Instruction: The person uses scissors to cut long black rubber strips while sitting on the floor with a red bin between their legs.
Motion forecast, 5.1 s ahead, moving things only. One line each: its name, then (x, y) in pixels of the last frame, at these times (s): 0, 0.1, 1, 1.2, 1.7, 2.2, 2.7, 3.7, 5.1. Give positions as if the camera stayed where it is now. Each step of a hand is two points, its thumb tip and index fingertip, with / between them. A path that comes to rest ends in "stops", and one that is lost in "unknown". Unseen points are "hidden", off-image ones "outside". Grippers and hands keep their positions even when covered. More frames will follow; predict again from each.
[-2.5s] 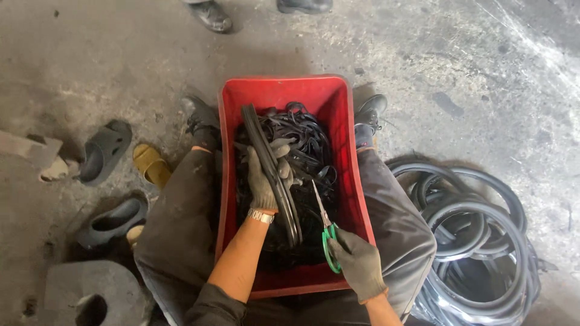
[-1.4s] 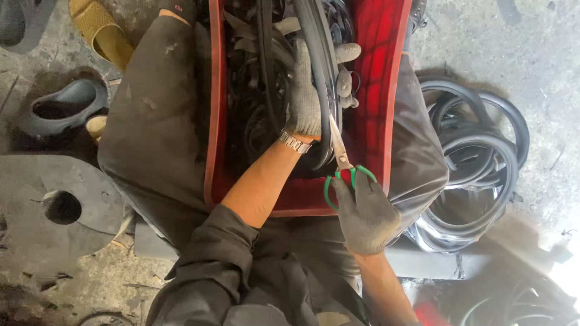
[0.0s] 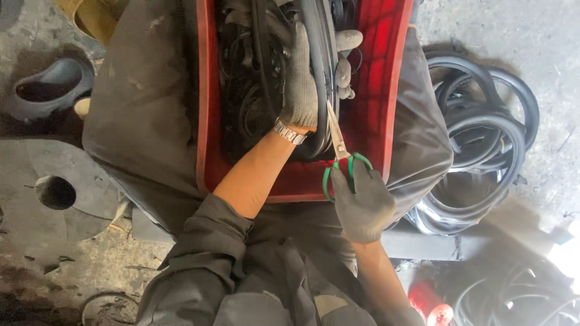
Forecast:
green-handled scissors: (341, 149) (341, 147) (342, 135) (342, 132) (362, 136) (344, 138) (345, 132) (358, 130) (317, 153)
black rubber ring strip: (317, 59) (319, 56) (324, 54) (325, 54) (330, 58) (328, 60) (329, 57) (332, 66) (295, 62)
left hand: (296, 25)/(358, 39) (296, 27)/(355, 40) (309, 26)/(354, 39) (307, 26)/(355, 40) (308, 29)/(366, 47) (310, 26)/(363, 44) (309, 30)/(364, 42) (300, 38)/(339, 44) (274, 32)/(270, 4)
right hand: (334, 169)/(353, 158) (334, 166)/(353, 156) (332, 155)/(353, 149) (332, 152)/(355, 144) (357, 157)/(372, 143) (336, 158)/(359, 147) (334, 152)/(357, 143) (330, 148)/(345, 143) (315, 171)/(321, 160)

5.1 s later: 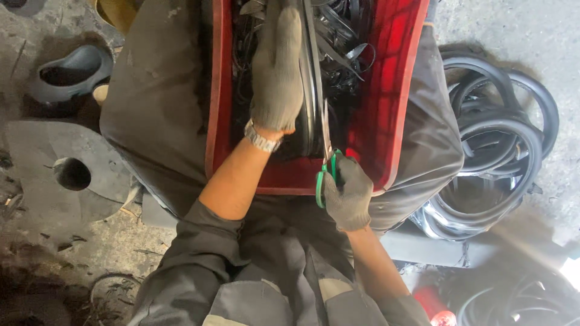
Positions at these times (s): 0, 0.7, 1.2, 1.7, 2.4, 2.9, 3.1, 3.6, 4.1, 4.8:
green-handled scissors: (328, 152) (313, 140) (319, 115) (342, 124) (329, 105) (344, 108) (355, 121) (377, 126) (378, 131) (335, 134)
black rubber ring strip: (309, 59) (292, 56) (306, 59) (315, 64) (315, 56) (335, 76) (347, 79) (389, 49) (366, 76) (339, 56)
left hand: (289, 27)/outside (269, 1)/(288, 4) (304, 28)/outside (301, 58)/(294, 25) (305, 68)/(292, 30) (327, 56)/(327, 22) (349, 40)/(345, 14) (393, 72)/(373, 43) (363, 32)/(358, 12) (333, 22)/outside
right hand: (325, 170)/(332, 161) (303, 163)/(320, 154) (312, 139)/(325, 135) (341, 145)/(340, 135) (323, 128)/(333, 129) (339, 130)/(338, 121) (349, 144)/(343, 136) (349, 139)/(357, 128) (365, 149)/(361, 141) (326, 158)/(340, 149)

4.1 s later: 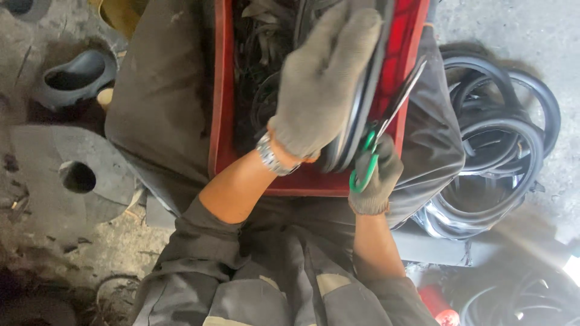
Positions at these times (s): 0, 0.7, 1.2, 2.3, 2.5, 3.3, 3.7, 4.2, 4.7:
green-handled scissors: (381, 129) (337, 132) (335, 132) (356, 92) (359, 73) (374, 122) (349, 140) (334, 116) (336, 103)
black rubber ring strip: (369, 72) (341, 53) (343, 52) (351, 58) (348, 58) (363, 78) (360, 57) (334, 56) (333, 54)
left hand: (366, 28)/(361, 7) (335, 18)/outside (335, 28)/outside (344, 33)/(348, 18) (348, 41)/(346, 8) (358, 55)/(368, 36) (353, 19)/(363, 12) (325, 18)/(335, 30) (328, 28)/(323, 9)
right hand: (368, 147)/(364, 138) (328, 156)/(342, 147) (323, 154)/(339, 146) (344, 114)/(354, 117) (352, 94)/(361, 102) (368, 143)/(361, 135) (346, 162)/(346, 153) (323, 138)/(337, 133) (328, 126)/(338, 122)

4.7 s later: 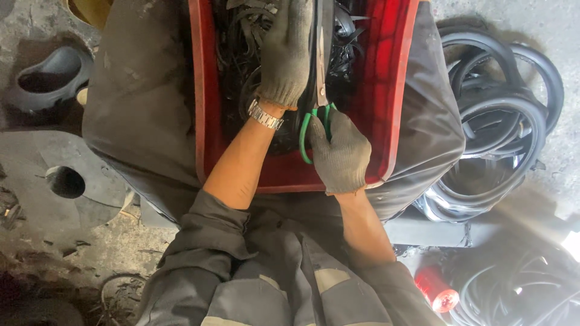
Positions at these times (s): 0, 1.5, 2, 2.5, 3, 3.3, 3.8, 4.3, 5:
green-handled scissors: (321, 95) (334, 129) (328, 124) (358, 74) (382, 98) (347, 133) (325, 121) (322, 119) (333, 83)
black rubber ring strip: (315, 45) (326, 61) (324, 55) (345, 56) (338, 66) (338, 56) (326, 52) (322, 56) (325, 52)
left hand: (307, 18)/outside (321, 39)/outside (315, 47)/(297, 8) (339, 64)/(323, 19) (326, 37)/(336, 8) (326, 33)/outside (312, 26)/(319, 4) (313, 31)/(320, 12) (330, 35)/outside
right hand: (313, 120)/(324, 115) (333, 153)/(338, 144) (320, 148)/(332, 139) (353, 97)/(358, 100) (375, 119)/(364, 114) (344, 152)/(338, 140) (316, 146)/(328, 136) (313, 142)/(325, 137) (327, 106)/(337, 109)

